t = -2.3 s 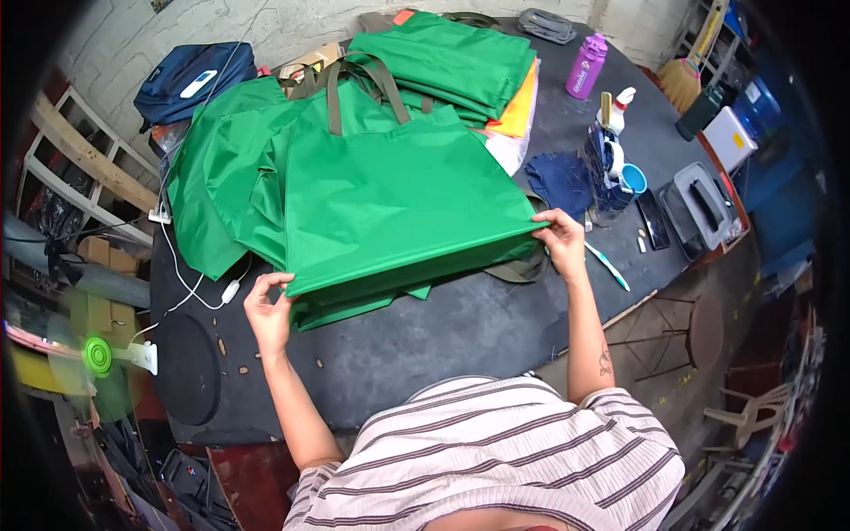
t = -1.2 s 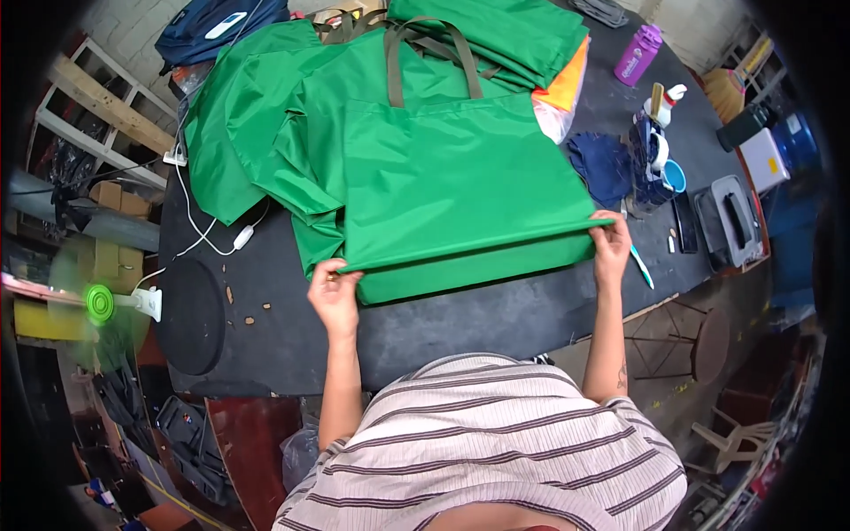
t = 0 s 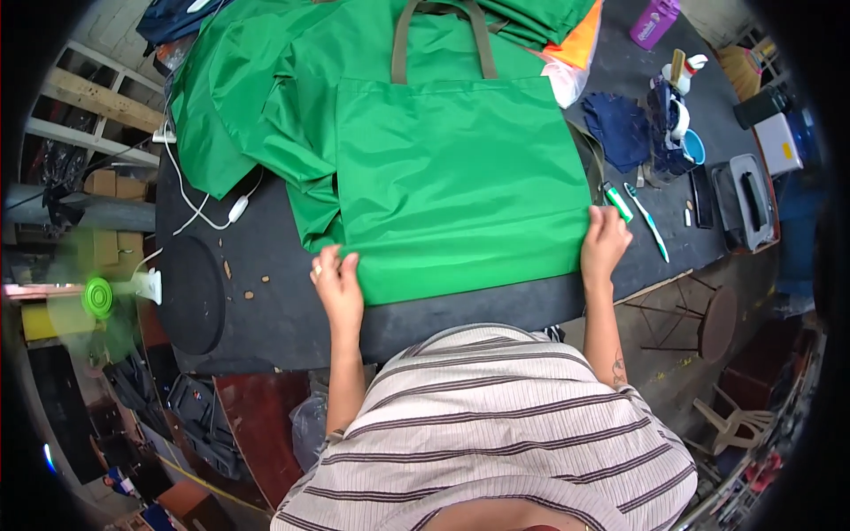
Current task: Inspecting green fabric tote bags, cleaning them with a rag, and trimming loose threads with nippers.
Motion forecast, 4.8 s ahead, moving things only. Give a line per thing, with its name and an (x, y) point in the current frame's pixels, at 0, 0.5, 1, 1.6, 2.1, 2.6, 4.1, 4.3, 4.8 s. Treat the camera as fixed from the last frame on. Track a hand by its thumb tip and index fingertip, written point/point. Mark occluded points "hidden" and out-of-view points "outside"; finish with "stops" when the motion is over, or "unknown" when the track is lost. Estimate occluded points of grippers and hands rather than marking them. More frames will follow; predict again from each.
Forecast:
left hand: (351, 256)/(341, 252) (513, 274)/(519, 234) (517, 272)/(523, 233) unknown
right hand: (594, 209)/(599, 214) (586, 212)/(597, 208) (468, 106)/(463, 90) (467, 111)/(460, 93) (465, 120)/(457, 100) (466, 115)/(474, 96) (467, 108)/(471, 102) (471, 107)/(475, 104) (490, 126)/(490, 122)

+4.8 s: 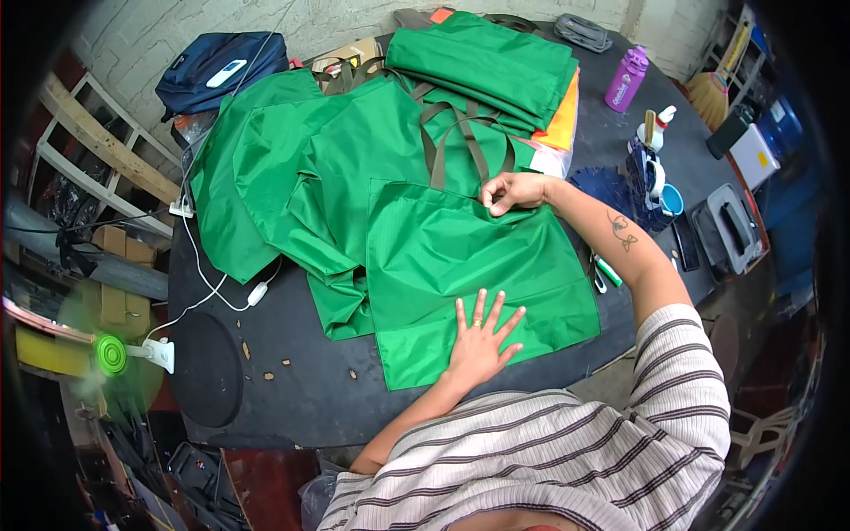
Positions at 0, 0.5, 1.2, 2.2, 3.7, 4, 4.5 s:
green tote bag with olive handles: (471, 279) (469, 278) (452, 273) (475, 270) (473, 276) stops
green lighter: (607, 271) (607, 271) (607, 271) hidden (553, 253) stops
right hand: (489, 217)/(489, 212) (451, 203)/(460, 217) (443, 193)/(443, 172) (570, 207)/(574, 203) (539, 252)/(557, 247) (537, 256)/(552, 249) (536, 257)/(550, 251)

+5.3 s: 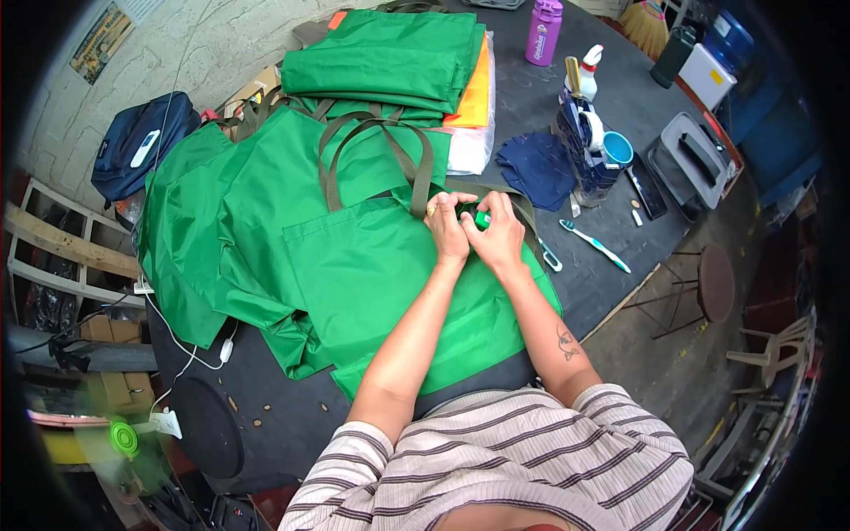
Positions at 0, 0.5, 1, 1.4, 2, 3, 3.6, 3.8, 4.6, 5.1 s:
green tote bag with olive handles: (405, 289) (406, 294) (420, 285) (419, 288) (418, 288) (430, 283) (427, 284) (432, 283) (412, 276) (420, 278)
green lighter: (481, 218) (479, 215) (379, 227) (351, 237) (351, 248) (350, 260) (350, 257) (349, 228) (365, 267) (369, 270)
left hand: (441, 196)/(473, 201) (445, 191)/(444, 178) (263, 224)/(297, 222) (288, 218)/(325, 223) (288, 229)/(324, 228) (297, 239)/(329, 243) (301, 242)/(329, 234) (308, 246)/(315, 230) (315, 229)/(340, 228) (316, 239)/(341, 238)
right hand: (467, 217)/(485, 210) (464, 208)/(480, 204) (369, 233)/(381, 222) (338, 241)/(352, 226) (341, 251)/(352, 235) (344, 264)/(352, 248) (335, 263)/(349, 247) (331, 232)/(343, 224) (351, 269)/(359, 257) (355, 271)/(359, 255)

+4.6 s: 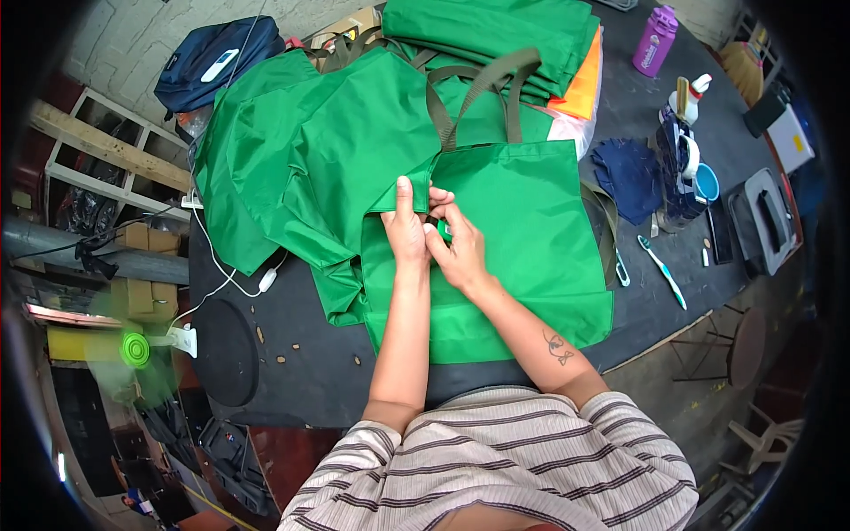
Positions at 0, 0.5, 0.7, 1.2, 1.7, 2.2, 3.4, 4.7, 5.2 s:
green tote bag with olive handles: (491, 252) (498, 256) (499, 253) (498, 243) (477, 248) (475, 253) (475, 257) (488, 289) (473, 282)
green lighter: (442, 230) (444, 235) (442, 236) (437, 216) (486, 212) (591, 237) stops
teal thread nippers: (620, 268) (620, 268) (620, 268) (620, 268) (620, 268) (620, 268) (620, 268) (615, 195) (649, 279)
left hand: (398, 178)/(423, 183) (396, 188)/(421, 194) (395, 190)/(421, 198) (387, 175)/(412, 184) (332, 169)/(346, 148) (478, 303)/(470, 296) (400, 357)/(424, 328) (426, 128)/(427, 132) (439, 399)/(450, 373)
right hand: (425, 228)/(436, 218) (428, 231)/(436, 216) (430, 232)/(434, 212) (423, 216)/(430, 199) (465, 210)/(482, 195) (553, 320)/(569, 313) (570, 348)/(576, 306) (635, 220)/(633, 201) (573, 371)/(584, 333)

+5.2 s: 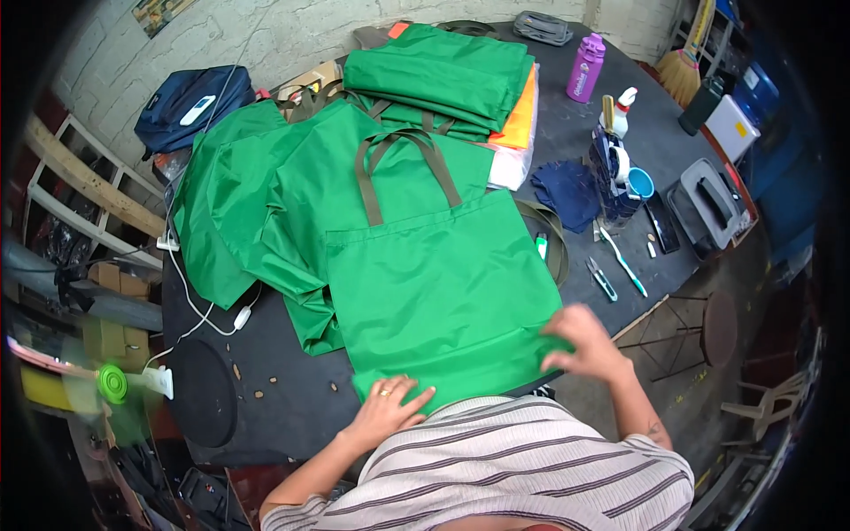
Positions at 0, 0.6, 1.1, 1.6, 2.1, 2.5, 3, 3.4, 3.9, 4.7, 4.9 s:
green tote bag with olive handles: (441, 303) (415, 222) (446, 111) (439, 5) (441, 76) stops
green tote bag with olive handles: (345, 183) (345, 183) (345, 183) (345, 183) (345, 183) (387, 208) (365, 205) (369, 215) (366, 208) (391, 227) (408, 223)
left hand: (420, 416)/(428, 388) (254, 251)/(271, 213) (318, 15)/(322, 12) (340, 37)/(354, 27) (294, 210)/(296, 199) (490, 297)/(497, 281) (416, 210)/(417, 207) (397, 172)/(399, 161) (262, 194)/(247, 188) (286, 237)/(265, 224) (389, 254)/(394, 230)
right hand: (544, 370)/(548, 334) (608, 202)/(599, 191) outside (500, 39)/(483, 23) (479, 223)/(481, 211) (506, 294)/(505, 281) (505, 232)/(482, 232) (480, 215)/(456, 238) (491, 284)/(488, 283) (424, 303)/(426, 222) (399, 315)/(401, 235)

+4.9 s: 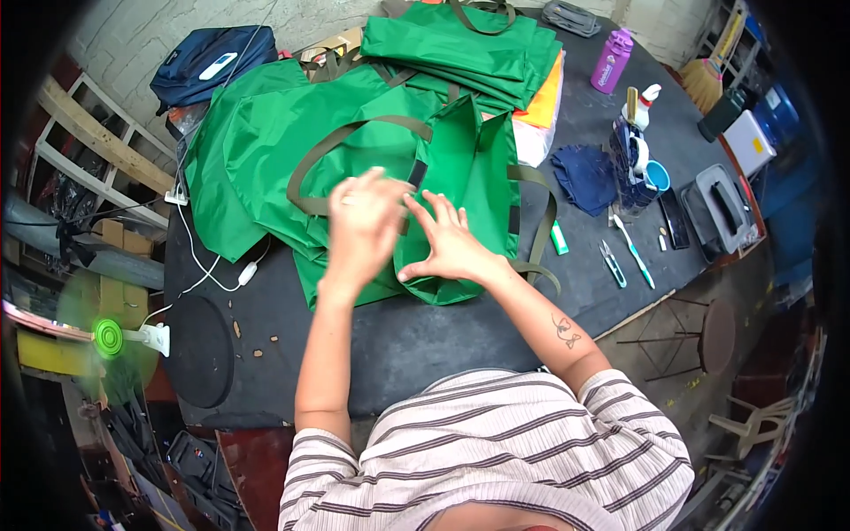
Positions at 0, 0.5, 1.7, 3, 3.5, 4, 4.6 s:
teal thread nippers: (612, 263) (612, 263) (612, 263) (462, 255) (465, 252) (464, 253) (510, 238)
left hand: (399, 212)/(405, 188) (399, 225)/(404, 213) (433, 254)/(426, 248) (444, 267)/(437, 233) (444, 266)/(436, 231) (445, 262)/(438, 229) (449, 260)/(470, 226)
right hand: (403, 279)/(410, 197) (483, 274)/(482, 255) (578, 231)/(583, 234) (459, 262)/(462, 247) (462, 259)/(467, 246) (464, 258)/(470, 246) (491, 246)/(501, 226)

